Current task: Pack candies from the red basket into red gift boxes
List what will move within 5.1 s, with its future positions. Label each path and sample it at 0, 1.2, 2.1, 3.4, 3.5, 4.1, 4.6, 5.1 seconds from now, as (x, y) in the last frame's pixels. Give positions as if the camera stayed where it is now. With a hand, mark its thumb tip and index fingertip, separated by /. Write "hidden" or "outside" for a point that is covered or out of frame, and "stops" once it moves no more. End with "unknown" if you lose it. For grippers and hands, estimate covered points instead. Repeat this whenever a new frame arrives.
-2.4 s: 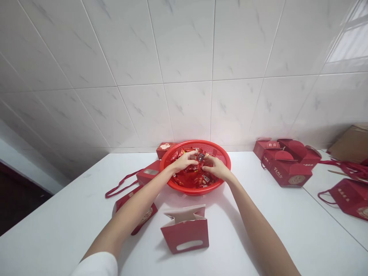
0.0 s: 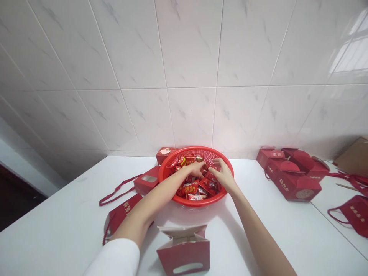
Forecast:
handful of red wrapped candies: hidden hidden hidden (206, 163) (205, 164) (212, 160) (222, 157) (220, 162)
left hand: (205, 178)/(207, 169) (201, 163)/(202, 161) (218, 165)/(218, 166) (209, 171)/(205, 157) (209, 170)/(205, 158) (216, 162)/(209, 161) (214, 160)/(214, 165) (213, 181)/(211, 178)
right hand: (209, 168)/(211, 162) (206, 166)/(208, 163) (214, 160)/(216, 157) (209, 163)/(212, 165) (209, 164)/(212, 166) (209, 165)/(213, 161) (221, 160)/(224, 157) (221, 158)/(227, 162)

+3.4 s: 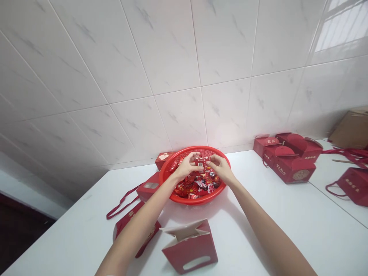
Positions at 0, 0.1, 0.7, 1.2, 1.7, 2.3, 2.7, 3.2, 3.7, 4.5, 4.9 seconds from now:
red gift box with window: (190, 248) (190, 248) (190, 248) (190, 248) (190, 248) (190, 248) (190, 248) (190, 248) (190, 248) (190, 248) outside
handful of red wrapped candies: (202, 161) (201, 162) (207, 158) (217, 153) (215, 158) (211, 157) (209, 158) (204, 162) (197, 169) (201, 168) (195, 196)
left hand: (205, 169)/(201, 155) (206, 168)/(202, 157) (211, 159)/(205, 159) (211, 157)/(212, 161) (214, 177)/(211, 175) (192, 166)/(197, 159) (190, 169)/(194, 156) (192, 174)/(190, 159) (195, 177)/(185, 165) (180, 256)/(184, 256) outside
right hand: (205, 161)/(208, 162) (205, 161)/(209, 163) (204, 163)/(208, 158) (215, 156)/(219, 152) (215, 154)/(222, 157) (211, 155)/(213, 154) (208, 156)/(210, 155) (202, 159)/(201, 159) (195, 166)/(194, 165) (195, 166)/(197, 165) (189, 205)/(192, 204)

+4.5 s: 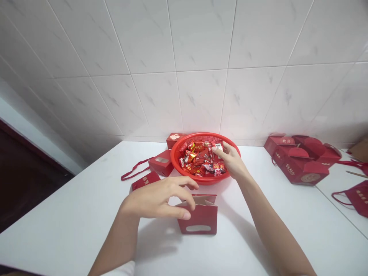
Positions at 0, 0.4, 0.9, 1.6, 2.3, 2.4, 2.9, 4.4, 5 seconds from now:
red gift box with window: (198, 216) (194, 260) (188, 223) (203, 202) (203, 202) (202, 202) (203, 202) (205, 193) (208, 200)
handful of red wrapped candies: (217, 150) (208, 173) (213, 175) (222, 180) (208, 165) (205, 171) (210, 180) (204, 206) (207, 213)
left hand: (191, 216)/(194, 217) (188, 239)/(204, 255) (182, 199)/(186, 207) (198, 199)/(206, 186) (197, 198)/(208, 182) (196, 197)/(203, 185) (196, 195)/(204, 187) (196, 163)/(196, 151) (199, 172)/(198, 160)
right hand: (211, 146)/(212, 147) (202, 179)/(204, 179) (203, 212)/(198, 210) (215, 188)/(214, 185) (200, 169)/(203, 173) (200, 171)/(198, 173) (211, 176)/(199, 173) (218, 165)/(215, 158) (219, 162)/(216, 167)

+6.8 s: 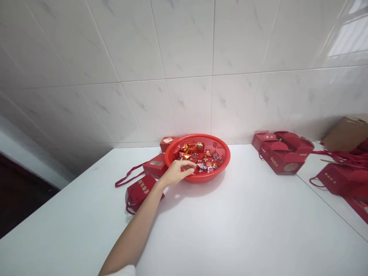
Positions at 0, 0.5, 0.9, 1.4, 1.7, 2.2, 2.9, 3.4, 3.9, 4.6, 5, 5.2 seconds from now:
red gift box with window: (155, 166) (155, 166) (155, 166) (150, 159) (169, 143) (198, 182) (195, 212) (202, 218) (199, 198) stops
left hand: (195, 170)/(197, 168) (173, 165)/(177, 163) (159, 167)/(154, 155) (156, 159)/(143, 145) (168, 167)/(150, 133) (189, 212)/(181, 173) (190, 208)/(197, 197) (193, 236)/(204, 209) (192, 207)/(197, 191) (191, 159)/(193, 157) (192, 183)/(199, 163) (195, 178)/(201, 163)

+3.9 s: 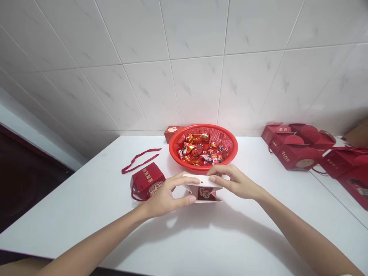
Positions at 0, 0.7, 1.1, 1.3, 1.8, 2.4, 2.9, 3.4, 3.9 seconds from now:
handful of red and white wrapped candies: hidden hidden hidden (211, 150) (219, 140) (211, 143) (212, 141) (214, 141) (210, 141)
left hand: (195, 199)/(201, 183) (195, 150)/(198, 148) (196, 173)/(203, 154) (199, 169)/(205, 153) (205, 146)/(201, 135) (209, 147)/(206, 137) (202, 134)/(202, 136) (201, 139)/(205, 135) (209, 143)/(208, 144)
right hand: (209, 176)/(211, 184) (215, 145)/(215, 149) (210, 164)/(204, 155) (210, 157)/(207, 149) (214, 143)/(217, 138) (208, 142)/(210, 146) (211, 138)/(212, 142) (213, 136)/(216, 138) (209, 142)/(210, 140)

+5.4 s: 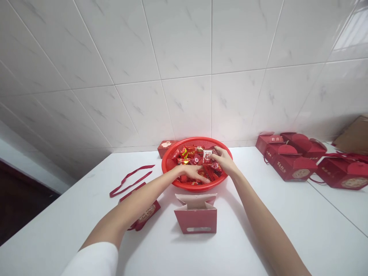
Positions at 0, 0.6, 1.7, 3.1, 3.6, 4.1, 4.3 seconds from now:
handful of red and white wrapped candies: (209, 157) (210, 155) (212, 156) (213, 153) stops
left hand: (207, 184)/(208, 176) (202, 170)/(204, 167) (201, 153)/(198, 147) (197, 156)/(197, 154) (193, 154)/(194, 149) (191, 168)/(199, 159) (192, 169)/(199, 162)
right hand: (208, 155)/(208, 153) (210, 154)/(210, 152) (209, 153)/(209, 150) (211, 150)/(213, 148) stops

